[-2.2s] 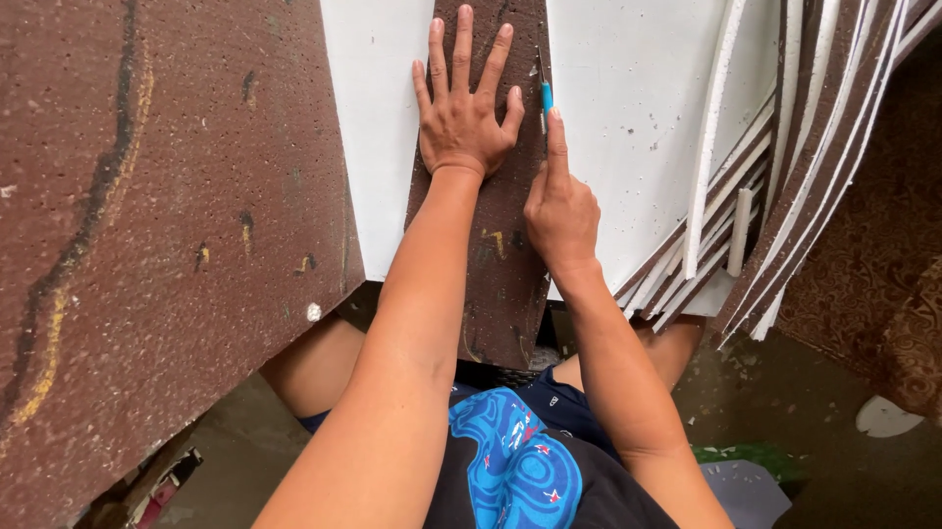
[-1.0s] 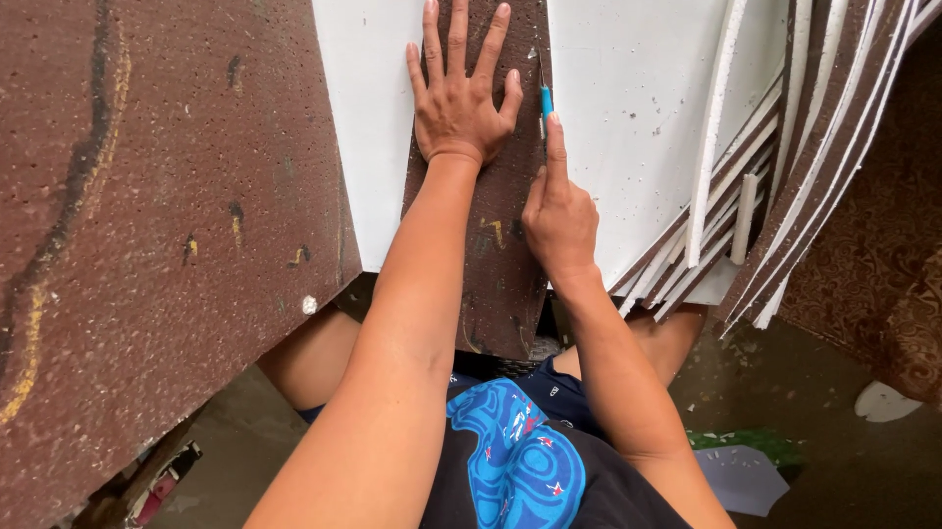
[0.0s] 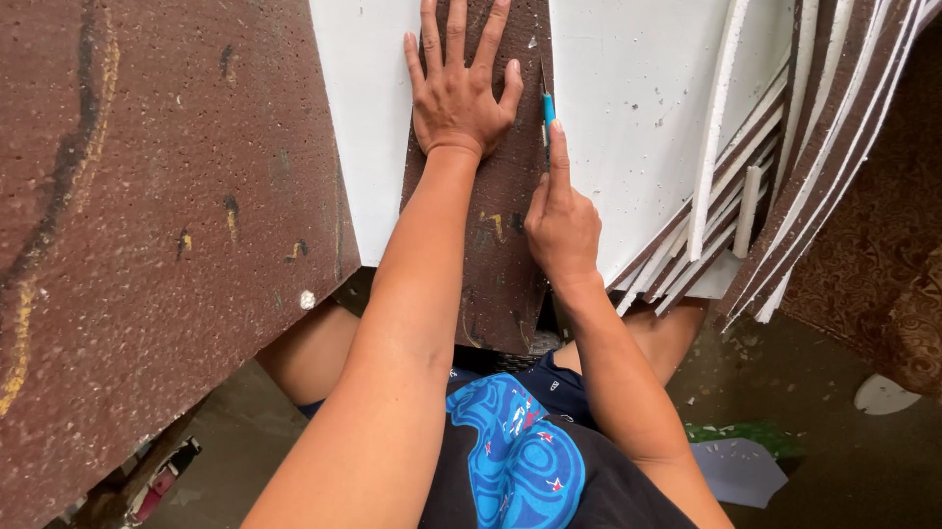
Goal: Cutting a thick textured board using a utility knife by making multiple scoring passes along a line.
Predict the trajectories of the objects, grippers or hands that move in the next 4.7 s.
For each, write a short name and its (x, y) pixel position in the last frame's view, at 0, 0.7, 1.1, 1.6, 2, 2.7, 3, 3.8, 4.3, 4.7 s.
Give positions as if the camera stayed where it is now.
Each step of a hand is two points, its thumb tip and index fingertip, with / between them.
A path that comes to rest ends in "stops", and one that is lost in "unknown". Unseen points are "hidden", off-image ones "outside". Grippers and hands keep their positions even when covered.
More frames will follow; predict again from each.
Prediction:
blue utility knife: (549, 118) (549, 128) (550, 137) (550, 147) (551, 156) (551, 171) (552, 177) (553, 196) (556, 200) (567, 144)
narrow brown textured board: (480, 144) (480, 145) (480, 146) (481, 146) (481, 146) (481, 148) (482, 149) (483, 147) (482, 153) (482, 109)
left hand: (512, 62)/outside (511, 62)/(500, 0) (512, 62)/(500, 1) (512, 63)/(500, 2) (512, 63)/(501, 4) (510, 63)/(498, 6) (511, 61)/(499, 8) (512, 60)/(498, 9) (465, 137)/(415, 76) (470, 127)/(450, 80)
right hand: (549, 185)/(558, 129) (550, 196)/(558, 141) (550, 204)/(558, 150) (549, 214)/(558, 162) (550, 220)/(559, 167) (550, 231)/(560, 180) (551, 237)/(560, 187) (549, 253)/(566, 206) (554, 255)/(570, 211) (563, 207)/(578, 162)

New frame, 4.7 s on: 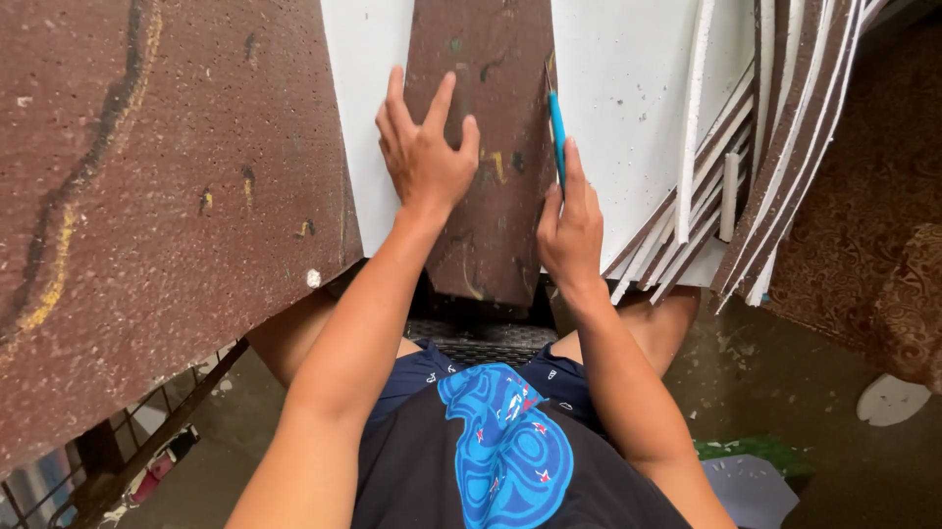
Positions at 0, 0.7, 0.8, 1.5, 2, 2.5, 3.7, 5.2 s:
blue utility knife: (558, 129) (553, 80) (552, 79) (553, 89) (552, 97) (554, 108) (551, 129) (550, 162)
left hand: (468, 121)/(450, 77) (505, 119)/(492, 65) stops
right hand: (556, 189)/(569, 144) (558, 152)/(566, 90) (556, 155)/(564, 90) (555, 156)/(566, 99) (553, 161)/(567, 106) (555, 174)/(567, 117) (549, 192)/(564, 139) (547, 223)/(562, 172)

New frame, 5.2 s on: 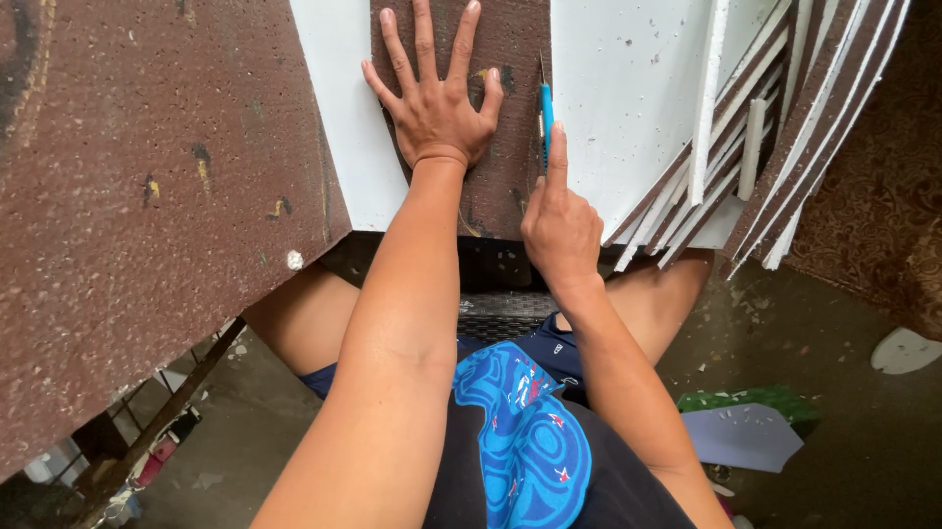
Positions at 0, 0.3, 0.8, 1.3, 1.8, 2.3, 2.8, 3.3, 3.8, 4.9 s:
blue utility knife: (546, 116) (548, 123) (547, 137) (547, 149) (548, 162) (548, 173) (546, 184) (546, 195) (556, 182) (559, 116)
left hand: (493, 71)/(470, 5) (492, 70)/(471, 6) (493, 72)/(471, 6) (492, 67)/(469, 8) (491, 68)/(469, 8) (492, 65)/(469, 10) (491, 65)/(468, 10) (492, 113)/(466, 37) (493, 240)/(496, 170) (513, 91)/(498, 34)
right hand: (544, 186)/(560, 128) (545, 192)/(561, 135) (544, 204)/(560, 148) (544, 213)/(561, 158) (544, 226)/(562, 173) (546, 236)/(561, 182) (542, 244)/(559, 193) (534, 253)/(563, 201) (548, 228)/(563, 184) (552, 171)/(571, 115)

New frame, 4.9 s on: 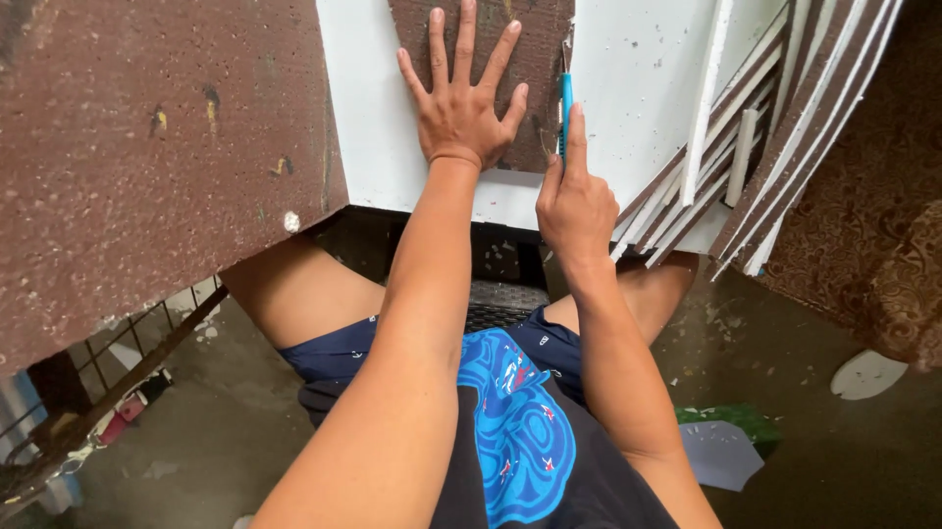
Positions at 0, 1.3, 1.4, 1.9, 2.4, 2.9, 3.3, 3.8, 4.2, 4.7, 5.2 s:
blue utility knife: (567, 107) (559, 126) (558, 127) (553, 145) (550, 165) (549, 184) (546, 198) (542, 220) (540, 264) (604, 16) outside
narrow brown textured board: (486, 44) (486, 64) (485, 65) (486, 67) (486, 70) (487, 73) (488, 73) (489, 73) (487, 75) (488, 31) (490, 11)
right hand: (556, 160)/(578, 107) (547, 183)/(569, 134) (546, 184)/(569, 135) (543, 200)/(565, 151) (539, 219)/(563, 171) (537, 237)/(561, 189) (535, 249)/(558, 204) (530, 267)/(554, 223) (534, 309)/(557, 266) (600, 63)/(623, 10) outside

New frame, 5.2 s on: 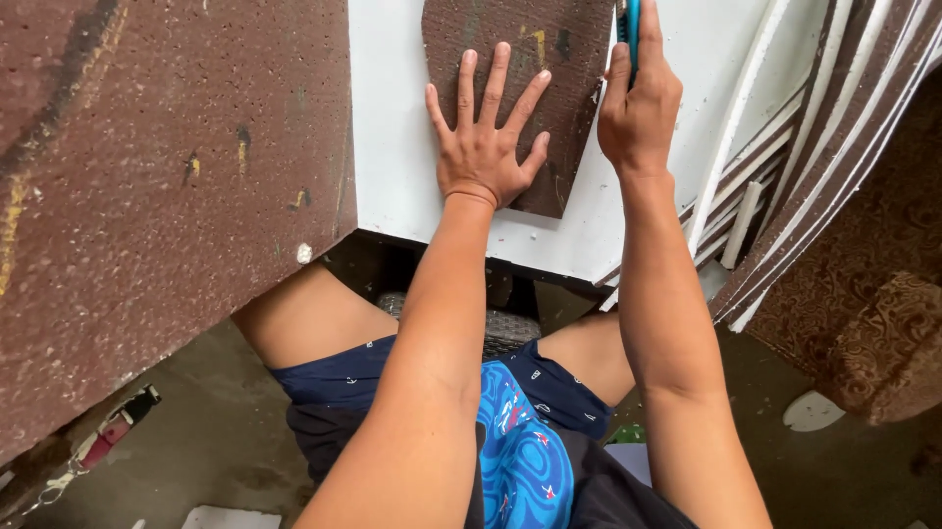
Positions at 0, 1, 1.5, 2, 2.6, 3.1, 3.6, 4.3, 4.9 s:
blue utility knife: (631, 18) (616, 45) (608, 61) (596, 106) (590, 136) (584, 160) (574, 191) (552, 254) (641, 121)
narrow brown textured board: (517, 59) (517, 75) (516, 79) (514, 84) (515, 80) (514, 76) (513, 70) (514, 75) (515, 56)
right hand: (624, 46)/outside (620, 66)/(621, 30) (605, 117)/(618, 62) (588, 162)/(605, 110) (582, 189)/(598, 140) (576, 210)/(594, 162) (564, 237)/(584, 190) (545, 297)/(563, 255) (628, 163)/(625, 150)

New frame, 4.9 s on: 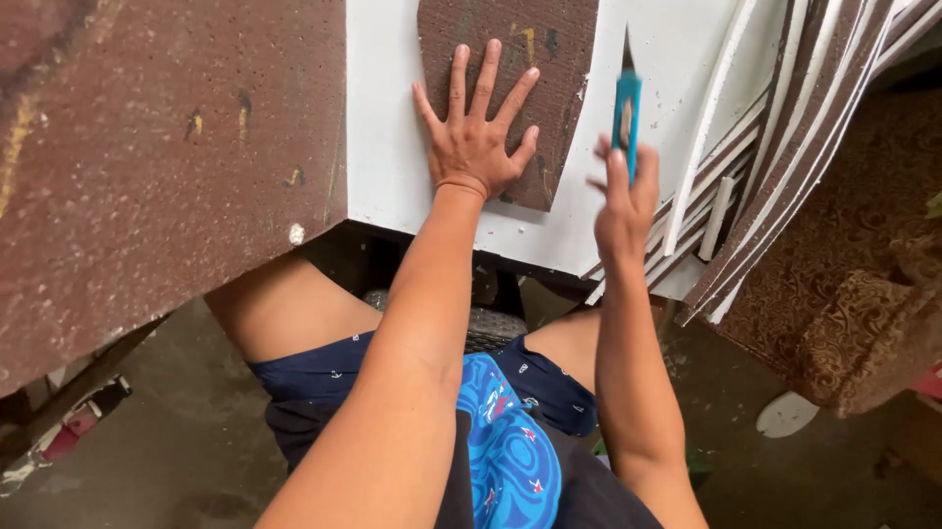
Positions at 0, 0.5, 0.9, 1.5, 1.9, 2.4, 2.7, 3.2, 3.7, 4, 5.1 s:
blue utility knife: (627, 115) (590, 169) (621, 34) outside outside outside outside (581, 25) (578, 74) (576, 98) (567, 163)
narrow brown textured board: (508, 56) (492, 93) (503, 94) (501, 85) (502, 92) (499, 93) stops
left hand: (534, 124)/(537, 67) (503, 205)/(508, 161) (517, 72)/outside stops
right hand: (616, 153)/(612, 143) (583, 203)/(581, 189) (615, 81)/(623, 49) outside outside (588, 3)/outside (587, 34)/outside (581, 82)/(595, 27) (577, 124)/(590, 76) (575, 147)/(588, 99) (564, 206)/(578, 164)

